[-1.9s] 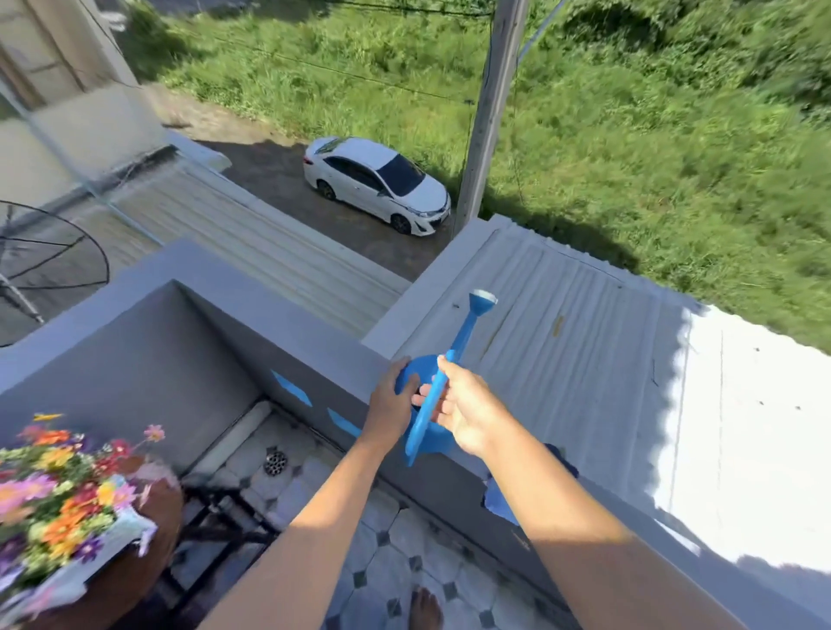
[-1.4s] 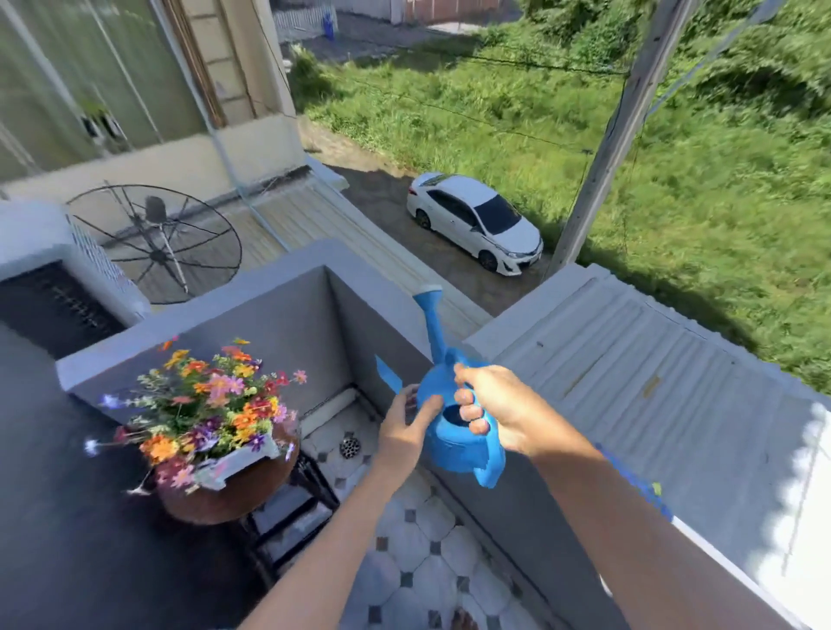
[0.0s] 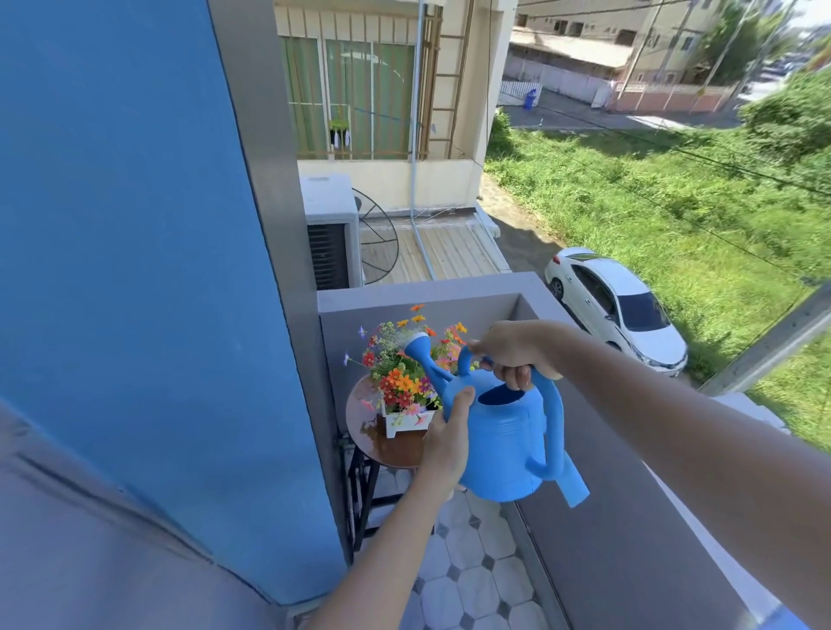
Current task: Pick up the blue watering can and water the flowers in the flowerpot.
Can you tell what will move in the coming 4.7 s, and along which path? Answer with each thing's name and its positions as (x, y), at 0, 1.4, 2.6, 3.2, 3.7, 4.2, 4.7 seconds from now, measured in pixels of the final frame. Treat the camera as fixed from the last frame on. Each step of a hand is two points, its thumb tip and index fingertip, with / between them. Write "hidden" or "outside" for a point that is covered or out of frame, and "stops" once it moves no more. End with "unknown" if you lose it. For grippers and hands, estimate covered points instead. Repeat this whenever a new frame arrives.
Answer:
blue watering can: (500, 431) (560, 438) (487, 419) (515, 408) (552, 421) (677, 457) (766, 509)
left hand: (474, 387)/(480, 402) (529, 389)/(528, 408) (460, 373)/(469, 388) (496, 360)/(504, 379) (548, 374)/(543, 389) (680, 403)/(676, 412) (770, 470)/(766, 482)
right hand: (471, 351)/(496, 362) (527, 349)/(551, 368) (460, 337)/(482, 354) (504, 326)/(521, 345) (573, 349)/(576, 375) (733, 413)/(732, 429) outside/(809, 487)

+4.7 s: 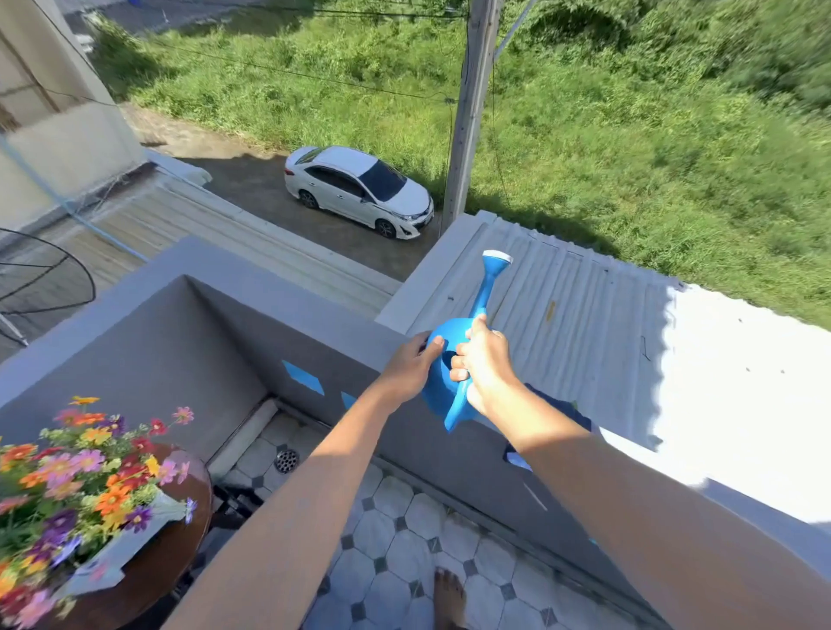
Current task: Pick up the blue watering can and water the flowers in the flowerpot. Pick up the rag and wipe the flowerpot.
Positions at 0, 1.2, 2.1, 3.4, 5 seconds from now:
white flowerpot with colorful flowers: (88, 510) (88, 510) (88, 510) (100, 501) outside
dark blue rag: (548, 426) (548, 426) (554, 428) (221, 491) outside
left hand: (442, 336)/(450, 343) (448, 293)/(438, 291) (541, 438)/(537, 439) (138, 529)/(167, 531) outside
right hand: (481, 316)/(467, 336) (501, 327)/(487, 337) (570, 457)/(564, 428) (239, 472)/(248, 454) outside

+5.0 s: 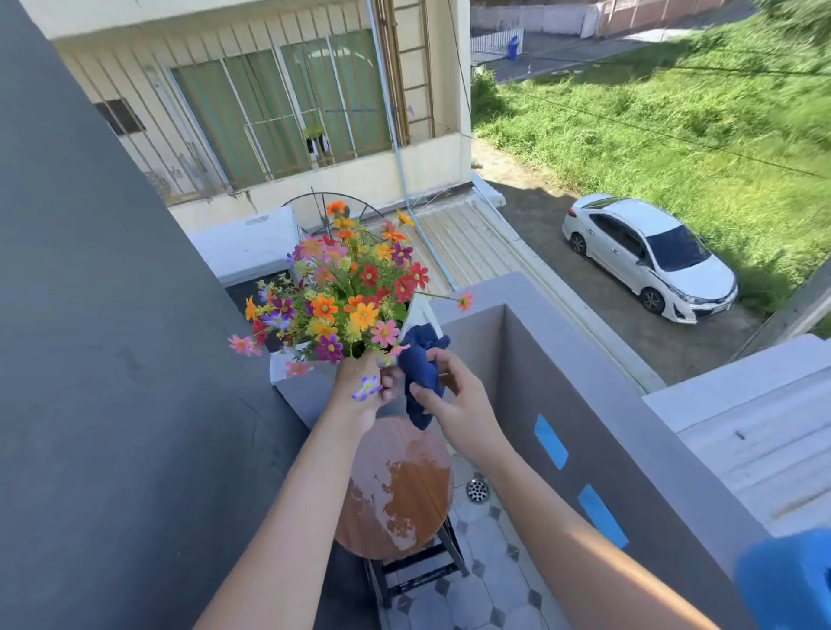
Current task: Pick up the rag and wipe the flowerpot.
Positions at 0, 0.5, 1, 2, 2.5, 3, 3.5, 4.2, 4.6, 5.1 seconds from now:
white flowerpot with colorful flowers: (356, 309) (367, 307) (381, 312) (398, 311) (382, 301) (381, 310) (376, 305) (391, 303) (415, 311) (417, 301)
dark blue rag: (422, 372) (433, 380) (479, 320) (491, 300) (447, 370) (450, 358) (477, 356) (494, 301) (510, 364) (497, 342)
left hand: (377, 366)/(387, 365) (386, 372)/(398, 374) (392, 367)/(402, 374) (413, 367)/(424, 377) (391, 352)/(401, 356) (397, 363)/(404, 376) (394, 362)/(404, 364) (375, 358)/(386, 371) (360, 377)/(355, 372) (349, 326)/(362, 349)
right hand: (418, 389)/(420, 361) (438, 363)/(442, 363) (474, 309)/(478, 299) (494, 272)/(490, 284) (441, 360)/(454, 348) (460, 332)/(462, 329) (465, 357)/(480, 341) (490, 270)/(490, 269) (474, 317)/(486, 325) (479, 311)/(499, 321)

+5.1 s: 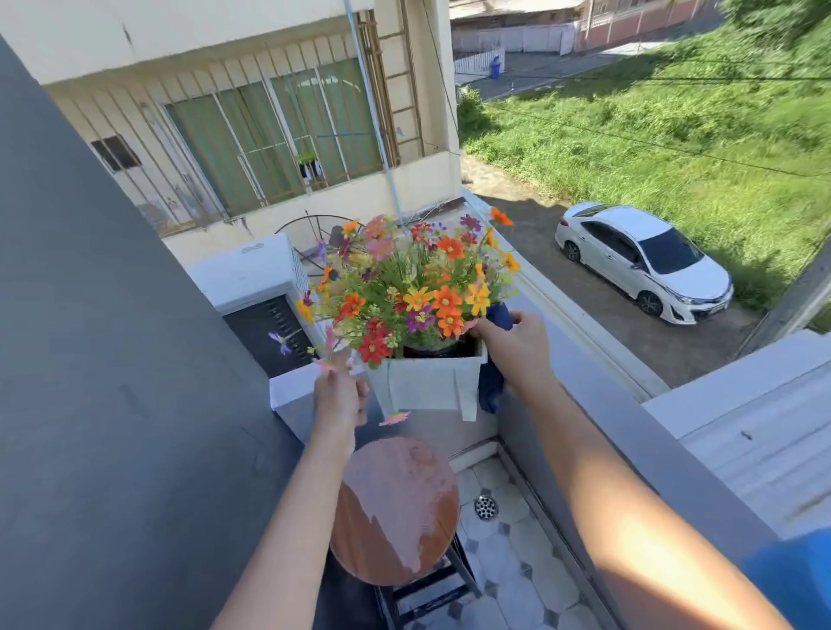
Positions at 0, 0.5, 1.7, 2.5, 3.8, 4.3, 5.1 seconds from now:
white flowerpot with colorful flowers: (413, 322) (392, 329) (341, 307) (349, 307) (389, 304) (404, 308) (380, 318)
dark blue rag: (493, 357) (467, 376) (445, 395) (466, 352) hidden (494, 385) (452, 389)
left hand: (348, 350)/(361, 372) (432, 381)/(430, 399) (379, 361)/(371, 374) (388, 369)/(374, 381) (345, 379)/(322, 382) (352, 343)/(341, 379) (418, 395)/(433, 404)
right hand: (474, 327)/(494, 336) (451, 348)/(480, 337) (441, 385)/(450, 367) (466, 346)/(469, 329) unknown

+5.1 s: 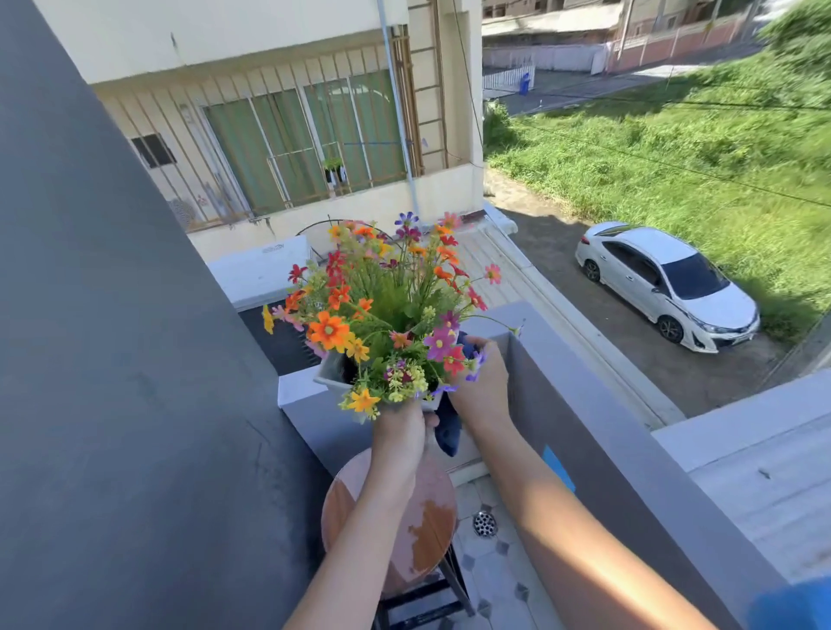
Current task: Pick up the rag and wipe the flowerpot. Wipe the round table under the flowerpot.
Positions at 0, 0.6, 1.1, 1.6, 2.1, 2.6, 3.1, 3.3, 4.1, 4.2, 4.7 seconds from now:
white flowerpot with colorful flowers: (386, 325) (343, 317) (362, 327) (354, 321) (370, 344) (312, 335) (286, 344) (284, 362) (284, 378) stops
dark blue rag: (452, 400) (439, 356) (446, 355) (447, 387) (478, 371) (399, 417) (342, 511) (359, 500) (415, 463) (400, 466) (360, 546)
left hand: (417, 403)/(432, 413) (376, 389)/(380, 397) (397, 402)/(401, 408) (371, 401)/(383, 401) (370, 424)/(386, 428) (339, 400)/(353, 390) (315, 404)/(320, 402) (309, 419)/(316, 416) (304, 432)/(313, 429) stops
right hand: (448, 361)/(457, 348) (431, 327)/(441, 311) (456, 327)/(457, 319) (454, 359)/(451, 350) (465, 320)/(454, 316) (399, 399)/(392, 392) (337, 499)/(330, 498) (321, 546)/(320, 528) (422, 487)/(418, 468) (404, 494)/(400, 476) (375, 576)/(359, 559)

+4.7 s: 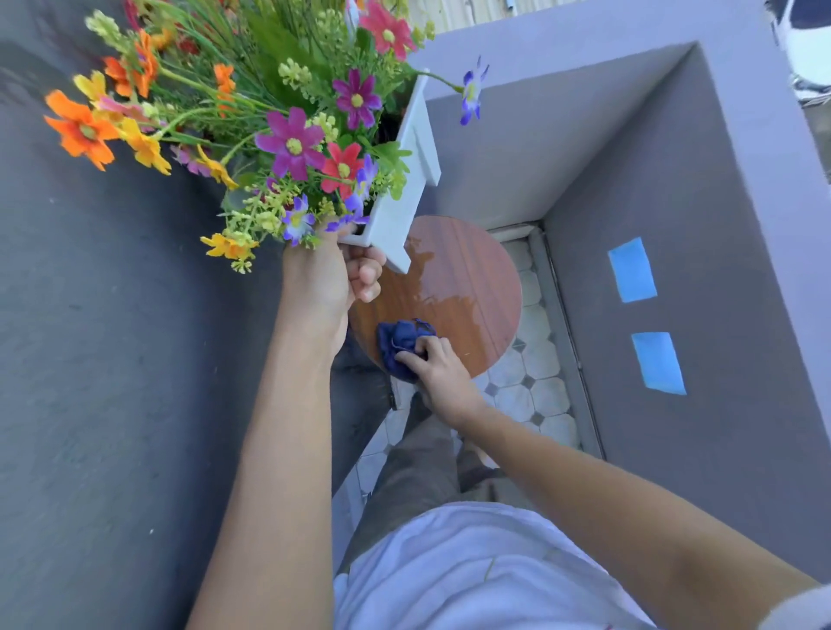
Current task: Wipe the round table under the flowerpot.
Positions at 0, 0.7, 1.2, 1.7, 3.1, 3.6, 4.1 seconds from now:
white flowerpot with colorful flowers: (293, 110) (292, 114) (300, 121) (298, 122) (288, 127) (289, 125) (294, 131)
dark blue rag: (404, 347) (402, 366) (512, 296) (376, 340) (443, 240) (420, 268) (418, 300)
right hand: (422, 379)/(403, 360) (408, 401)/(386, 379) (522, 331)/(512, 306) (401, 360)/(372, 352) (411, 258)/(399, 249) (377, 279)/(365, 288) (411, 326)/(385, 317)

